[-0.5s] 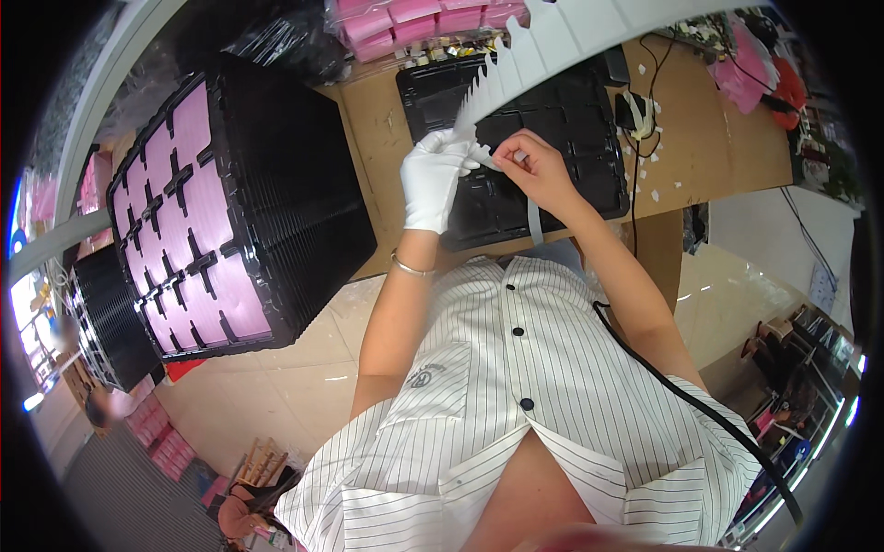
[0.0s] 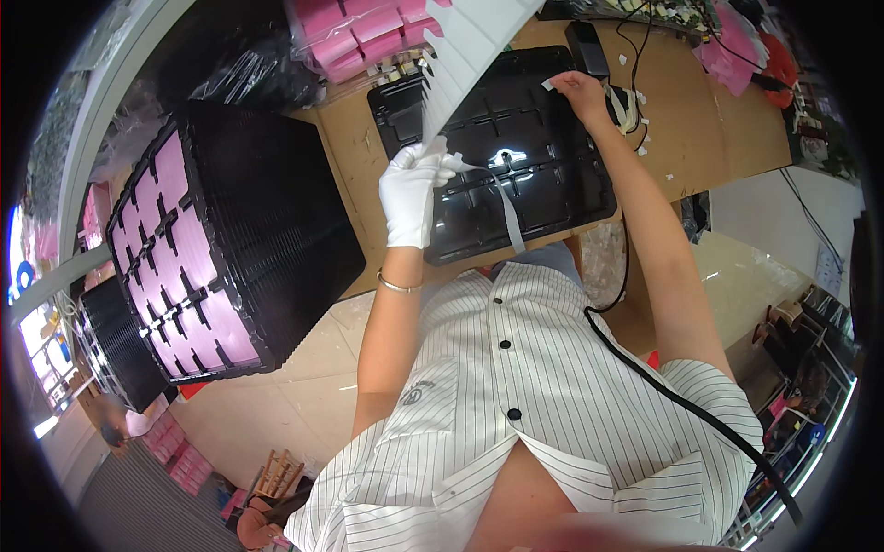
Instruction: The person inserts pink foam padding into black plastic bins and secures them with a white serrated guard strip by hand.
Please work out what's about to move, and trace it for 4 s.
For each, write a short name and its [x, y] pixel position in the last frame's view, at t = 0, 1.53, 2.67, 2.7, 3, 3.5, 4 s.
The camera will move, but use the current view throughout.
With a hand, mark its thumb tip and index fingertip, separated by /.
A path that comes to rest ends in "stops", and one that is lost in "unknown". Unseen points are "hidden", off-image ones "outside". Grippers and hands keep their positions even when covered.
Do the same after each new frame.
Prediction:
white serrated strip: [454, 72] [443, 102] [462, 147] [465, 145] [461, 146] [477, 170] [497, 155]
small white adhesive tab: hidden [443, 190] [453, 214] [453, 214] hidden hidden hidden
left hand: [434, 150]/[438, 148] [426, 184]/[430, 176] [398, 236]/[399, 228] [399, 236]/[400, 227] [416, 229]/[416, 222] [433, 233]/[435, 225] [423, 216]/[425, 215]
right hand: [546, 80]/[550, 79] [453, 184]/[450, 185] [455, 211]/[460, 208] [456, 210]/[461, 207] [459, 220]/[455, 211] [478, 238]/[468, 230] [470, 239]/[461, 233]

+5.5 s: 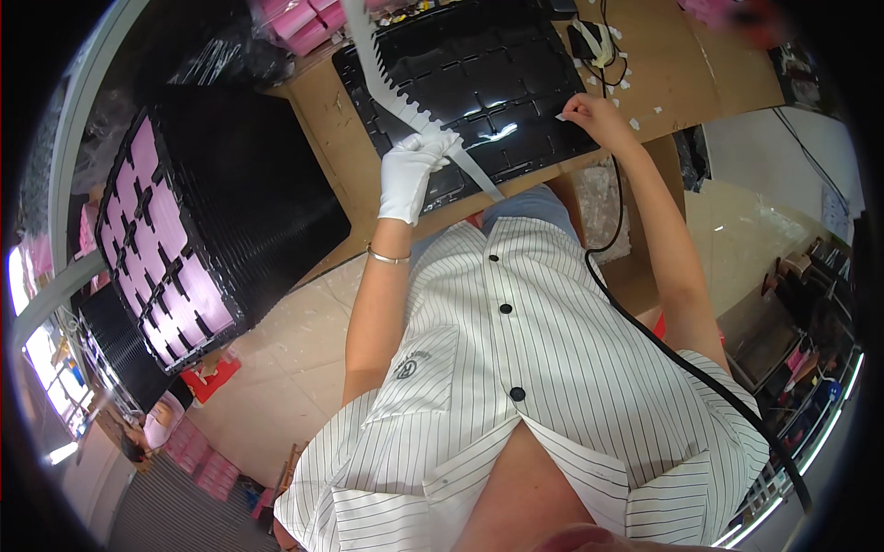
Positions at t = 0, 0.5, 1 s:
white serrated strip: [383, 91] [384, 86] [375, 73]

